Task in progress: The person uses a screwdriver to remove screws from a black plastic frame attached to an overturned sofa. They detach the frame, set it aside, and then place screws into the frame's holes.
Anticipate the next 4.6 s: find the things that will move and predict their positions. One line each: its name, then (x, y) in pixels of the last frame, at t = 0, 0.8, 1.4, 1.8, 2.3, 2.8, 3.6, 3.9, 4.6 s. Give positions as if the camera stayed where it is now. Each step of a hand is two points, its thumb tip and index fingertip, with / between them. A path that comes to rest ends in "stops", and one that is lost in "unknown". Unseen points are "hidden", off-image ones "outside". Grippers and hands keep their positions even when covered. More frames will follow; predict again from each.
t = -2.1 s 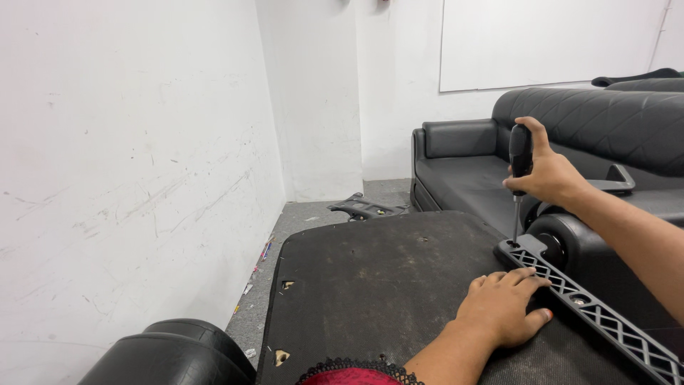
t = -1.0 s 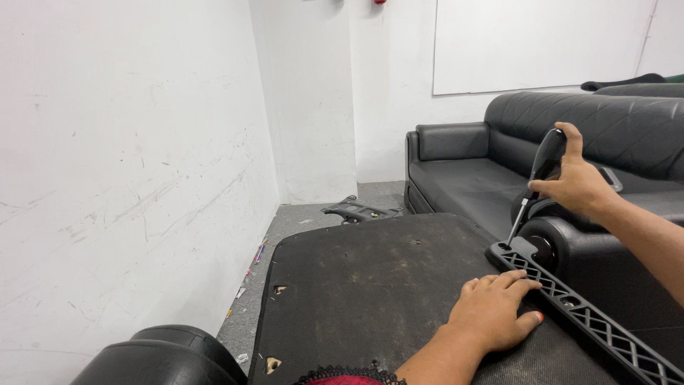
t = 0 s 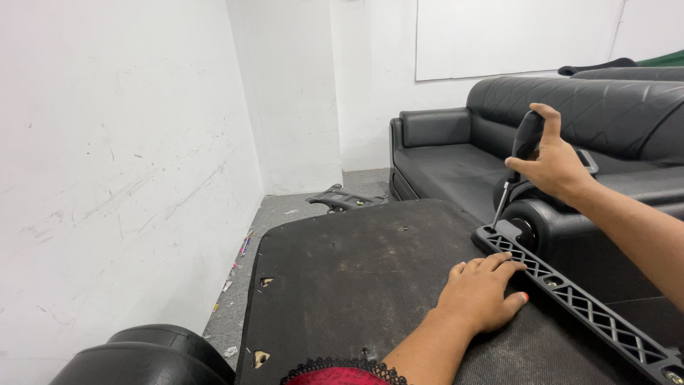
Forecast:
black-handled screwdriver: (519, 157) (514, 158) (523, 161) (520, 161) (512, 156) (489, 159) (506, 157) (517, 155) (524, 156)
right hand: (512, 165)/(544, 105) (511, 173)/(527, 103) (508, 176)/(544, 108) (505, 177)/(539, 113) (502, 165)/(516, 109) (479, 167)/(489, 115) (489, 161)/(520, 114) (510, 143)/(529, 108) (510, 149)/(543, 117)

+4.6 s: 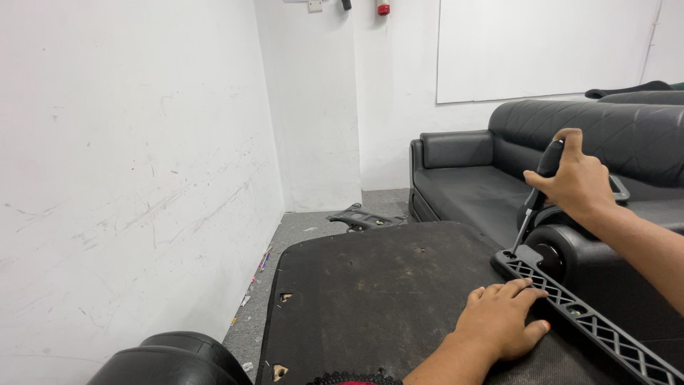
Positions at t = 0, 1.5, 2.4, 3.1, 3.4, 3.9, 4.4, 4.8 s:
black-handled screwdriver: (543, 180) (539, 182) (534, 216) (517, 302) (514, 309) (520, 314) stops
left hand: (547, 327)/(542, 291) (550, 327)/(544, 291) (492, 253)/(469, 249) (492, 268)/(502, 266) (493, 270)/(504, 273) (501, 271)/(497, 262) (509, 249)/(496, 234) (525, 244)/(512, 225)
right hand: (529, 173)/(562, 142) (526, 191)/(559, 134) (523, 232)/(540, 181) (513, 327)/(499, 293) (506, 341)/(493, 296) (513, 281)/(524, 276) (527, 273)/(541, 261) (542, 270)/(557, 256)

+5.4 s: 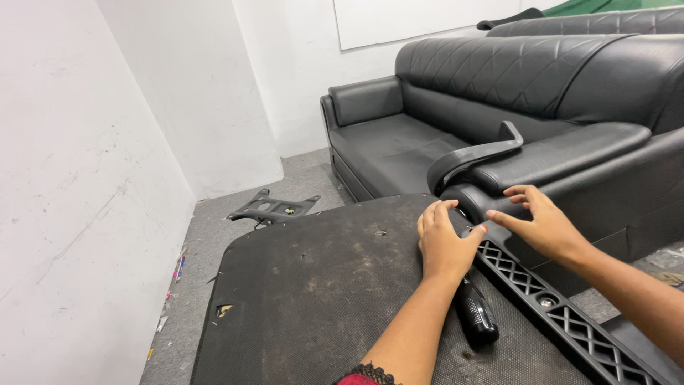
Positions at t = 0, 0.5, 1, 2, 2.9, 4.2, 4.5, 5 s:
black plastic armrest frame: (474, 153) (474, 153) (474, 153) (476, 158) (479, 152) (281, 215) (219, 262) (206, 311)
left hand: (483, 230)/(453, 204) (492, 243)/(456, 205) (499, 251)/(464, 213) (500, 253)/(472, 223) (451, 220)/(432, 212) (202, 157)/(256, 163) (131, 185)/(161, 179) (148, 246)/(163, 234)
right hand: (493, 218)/(510, 193) (493, 202)/(513, 178) (483, 165)/(481, 172) (471, 156)/(468, 172) (464, 164)/(464, 166) (383, 287)/(366, 256) (367, 306)/(349, 285) (379, 273)/(368, 226)

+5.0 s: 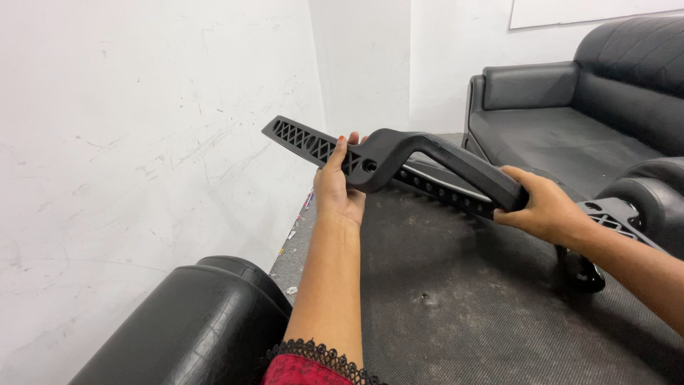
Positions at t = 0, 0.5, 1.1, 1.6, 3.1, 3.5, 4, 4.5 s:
black plastic armrest frame: (395, 166) (394, 182) (396, 197) (392, 200) (345, 234) (340, 235) (347, 227) (358, 220)
left hand: (341, 138)/(346, 136) (355, 167)/(363, 164) (360, 202)/(317, 217) (336, 212)/(355, 203) (437, 237)/(394, 248) (413, 210)/(379, 240) (416, 206)/(390, 220) (434, 203)/(407, 208)
right hand: (495, 216)/(495, 176) (470, 223)/(481, 166) (489, 221)/(478, 203) (487, 225)/(478, 206) (463, 224)/(473, 180) (431, 255)/(430, 195) (440, 276)/(435, 221) (459, 265)/(457, 235)

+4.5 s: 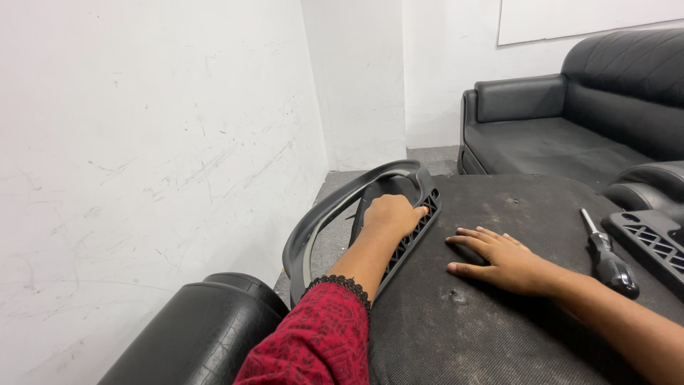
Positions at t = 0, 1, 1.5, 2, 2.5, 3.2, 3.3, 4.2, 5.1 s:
black plastic armrest frame: (355, 230) (373, 285) (381, 288) (379, 268) (381, 274) (370, 276) (370, 277) (381, 231) (381, 231)
left hand: (427, 210)/(402, 216) (389, 232)/(372, 246) (402, 233)/(380, 246) (392, 208)/(383, 216) (386, 217)/(384, 217) (377, 215)/(367, 222) (376, 215)/(366, 221) (405, 202)/(392, 186) (574, 210)/(575, 195)
right hand: (454, 270)/(452, 241) (467, 258)/(468, 230) (466, 256)/(467, 231) (463, 243)/(471, 220) (465, 243)/(472, 222) (462, 245)/(467, 223) (462, 246)/(467, 224) (470, 254)/(471, 231) (642, 251)/(653, 227)

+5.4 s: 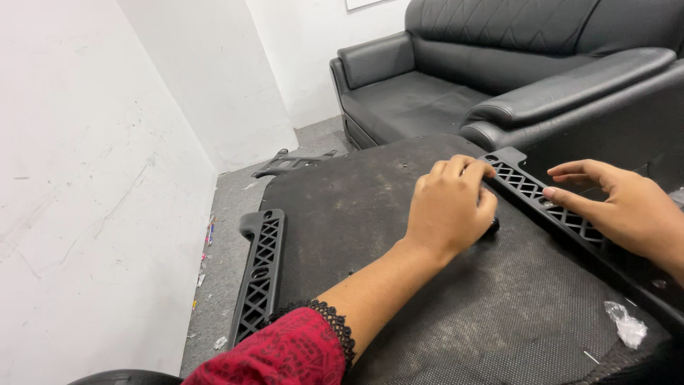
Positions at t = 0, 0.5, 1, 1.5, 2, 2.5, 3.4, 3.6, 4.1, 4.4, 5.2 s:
small metal screw: hidden hidden hidden outside outside outside outside outside hidden hidden (448, 171)
left hand: (483, 189)/(489, 172) outside outside outside outside outside outside outside (676, 225)/(669, 216) (620, 179)/(613, 167) (435, 188)/(429, 183)
right hand: (550, 196)/(558, 174) (584, 235)/(573, 214) (674, 272)/(662, 255) outside outside outside outside outside outside/(683, 226) (639, 170)/(622, 176) (456, 169)/(450, 157)

